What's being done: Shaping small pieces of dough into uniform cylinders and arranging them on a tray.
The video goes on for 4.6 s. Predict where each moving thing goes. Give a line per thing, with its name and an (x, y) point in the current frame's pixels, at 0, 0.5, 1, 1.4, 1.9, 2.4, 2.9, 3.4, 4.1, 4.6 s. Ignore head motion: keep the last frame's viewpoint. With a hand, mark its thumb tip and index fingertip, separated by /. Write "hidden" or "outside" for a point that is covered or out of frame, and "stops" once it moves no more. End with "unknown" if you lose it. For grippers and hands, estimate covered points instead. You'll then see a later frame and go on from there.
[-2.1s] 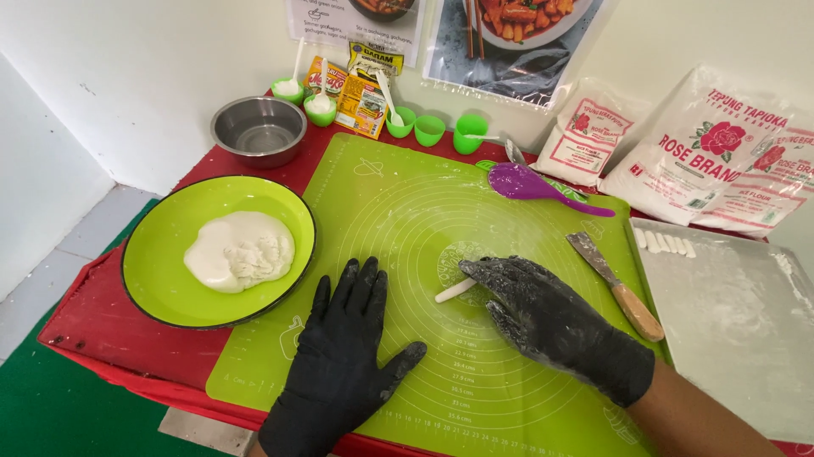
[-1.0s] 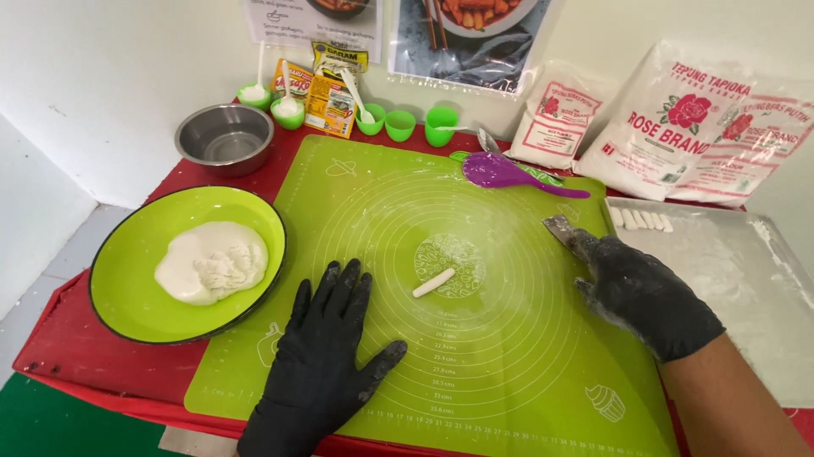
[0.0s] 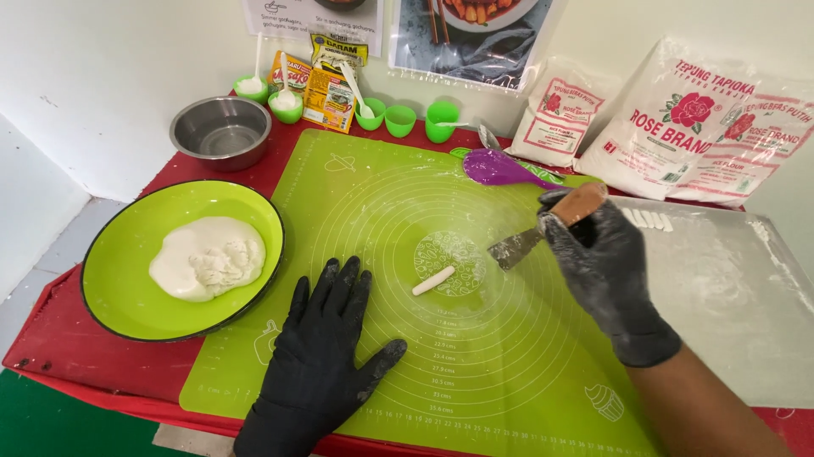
metal scraper with wooden handle: (544, 228) (536, 221) (498, 242) (493, 243) (491, 243) (482, 241) (479, 236) (535, 206) (533, 202) (456, 248)
right hand: (541, 219)/(549, 214) (515, 234)/(517, 222) (486, 251)/(487, 233) (479, 254)/(482, 236) (477, 256)/(482, 238) (458, 264)/(466, 250) (459, 263)/(455, 254) (519, 224)/(514, 226) (510, 229)/(506, 215) (430, 266)/(440, 264)

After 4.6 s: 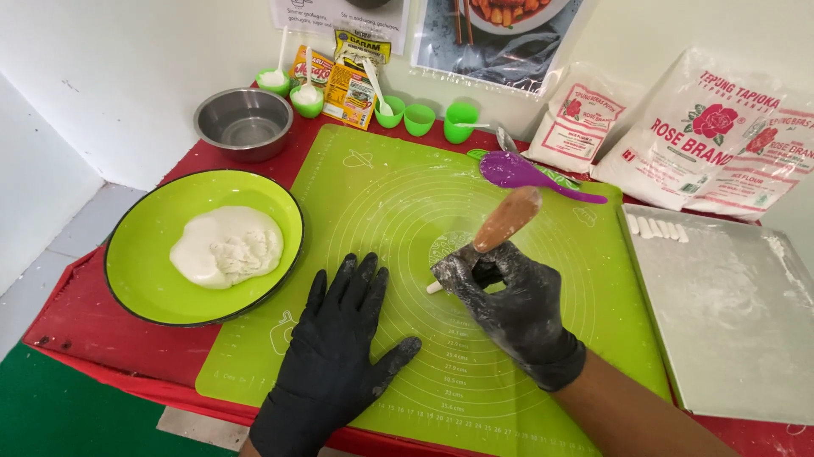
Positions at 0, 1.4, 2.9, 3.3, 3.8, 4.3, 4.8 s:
metal scraper with wooden handle: (481, 245) (450, 246) (536, 217) (537, 223) (534, 230) (524, 237) (524, 233)
left hand: (418, 342)/(386, 271) (418, 341)/(387, 272) (421, 347)/(402, 277) (432, 359)/(422, 283) (434, 301)/(432, 270) (437, 312)/(433, 292) (436, 311)/(433, 292)
right hand: (449, 263)/(458, 262) (435, 270)/(446, 280) (525, 221)/(528, 208) (524, 228)/(592, 157) (525, 230)/(566, 185) (520, 234)/(557, 190) (518, 236)/(552, 191)

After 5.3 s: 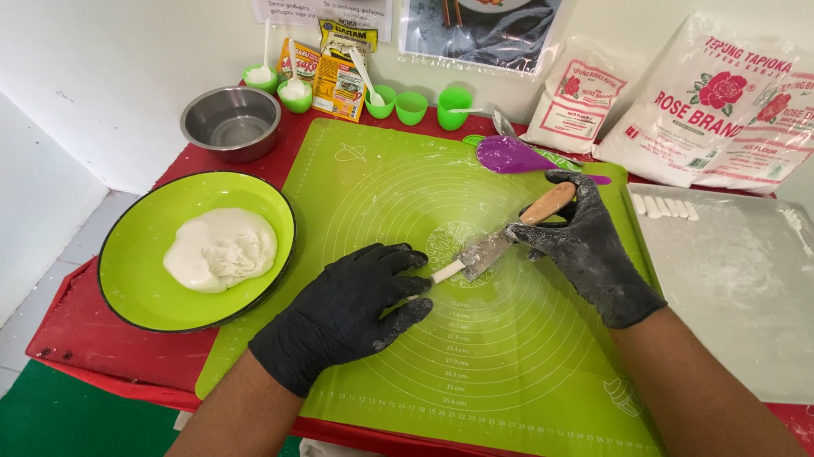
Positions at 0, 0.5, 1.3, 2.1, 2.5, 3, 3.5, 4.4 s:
metal scraper with wooden handle: (516, 228) (512, 232) (507, 239) (506, 256) (503, 257) (521, 238) (717, 166) (749, 214)
small white dough cylinder: (448, 270) (448, 270) (446, 272) (446, 273) (445, 272) (462, 235) (688, 125) (735, 191)
left hand: (431, 308)/(431, 288) (430, 309)/(431, 289) (429, 313)/(433, 290) (429, 311)/(433, 288) (423, 307)/(432, 287) (423, 293)/(430, 264) (427, 306)/(436, 272) (424, 305)/(439, 271)
right hand: (518, 223)/(550, 175) (512, 228)/(541, 184) (506, 235)/(531, 197) (511, 259)/(508, 243) (510, 257)/(505, 247) (535, 240)/(530, 229) (722, 188)/(703, 151) (771, 230)/(723, 196)

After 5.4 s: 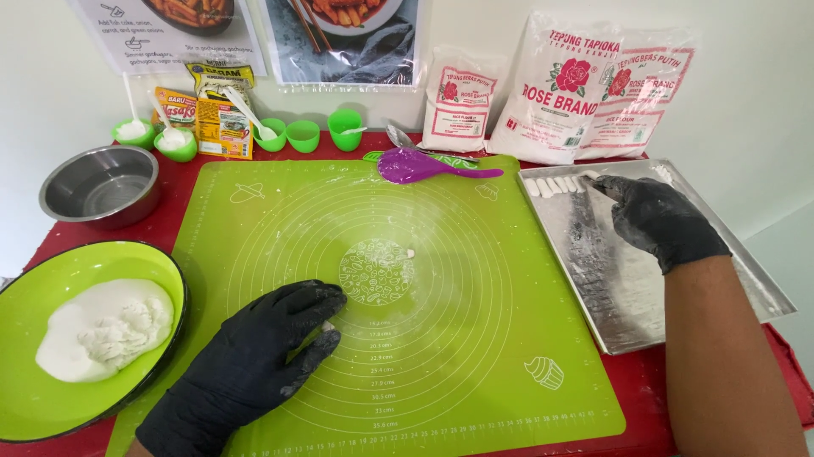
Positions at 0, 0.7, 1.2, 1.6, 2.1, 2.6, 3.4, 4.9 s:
metal scraper with wooden handle: (595, 184) (591, 186) (588, 192) (588, 192) (592, 194) (604, 190) (425, 285) hidden
left hand: (335, 337)/(343, 301) (334, 338)/(342, 302) (334, 339)/(342, 302) (335, 340)/(342, 303) (336, 340)/(342, 302) (334, 340)/(341, 303) (284, 296)/(290, 253) (267, 388)/(256, 341)
right hand: (626, 209)/(591, 179) (623, 214)/(591, 182) (621, 227)/(595, 192) (618, 227)/(594, 192) (618, 232)/(593, 194) (630, 224)/(610, 184) (464, 292)/(439, 269) (282, 309)/(268, 297)

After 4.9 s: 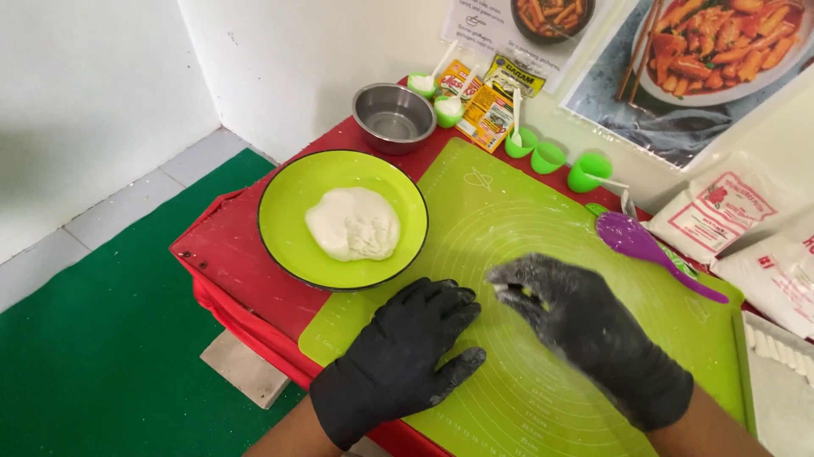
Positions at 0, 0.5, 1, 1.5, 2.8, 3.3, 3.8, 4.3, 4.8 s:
left hand: (482, 355)/(481, 309) (479, 354)/(472, 309) (478, 353)/(470, 308) (477, 360)/(470, 318) (489, 452)/(490, 400) (477, 361)/(476, 305) (481, 360)/(478, 310) (478, 359)/(480, 305) (480, 357)/(479, 303)
right hand: (497, 295)/(490, 277) (379, 205)/(378, 185) (364, 152)/(356, 134) (356, 250)/(336, 226) (340, 247)/(332, 233) (341, 241)/(337, 228) (360, 238)/(349, 212) (371, 248)/(362, 222) (369, 246)/(362, 231)

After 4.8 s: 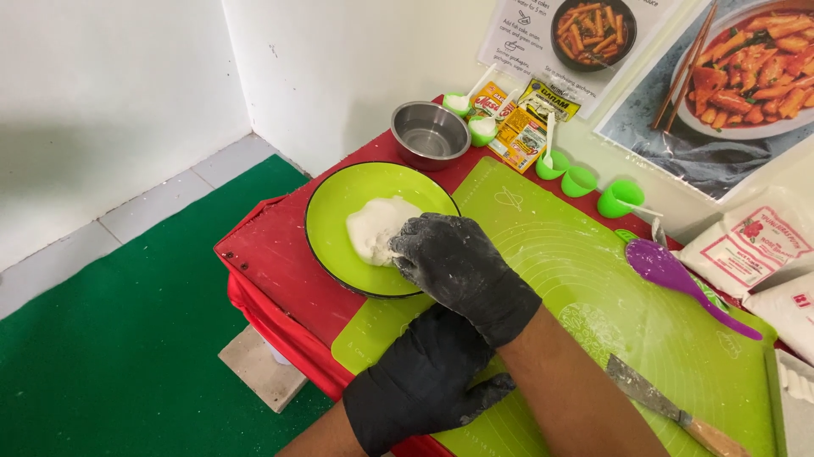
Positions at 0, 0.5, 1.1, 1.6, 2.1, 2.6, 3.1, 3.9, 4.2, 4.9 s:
small white dough lump: hidden hidden hidden hidden (425, 239) (429, 237) (530, 193) (664, 382) (682, 390) hidden
left hand: (512, 376)/(513, 322) (514, 383)/(505, 332) (513, 382)/(507, 333) (511, 379)/(514, 329) (515, 382)/(507, 334) (516, 384)/(509, 335) (522, 385)/(521, 340) (733, 344)/(736, 313) (669, 335)/(670, 317) (686, 393)/(692, 382)
right hand: (402, 258)/(396, 243) (415, 231)/(404, 217) (410, 253)/(404, 227) (410, 257)/(409, 240) (419, 247)/(410, 229) (431, 242)/(415, 217) (529, 199)/(500, 184) (661, 405)/(644, 353) (669, 399)/(668, 374) (705, 413)/(706, 385)

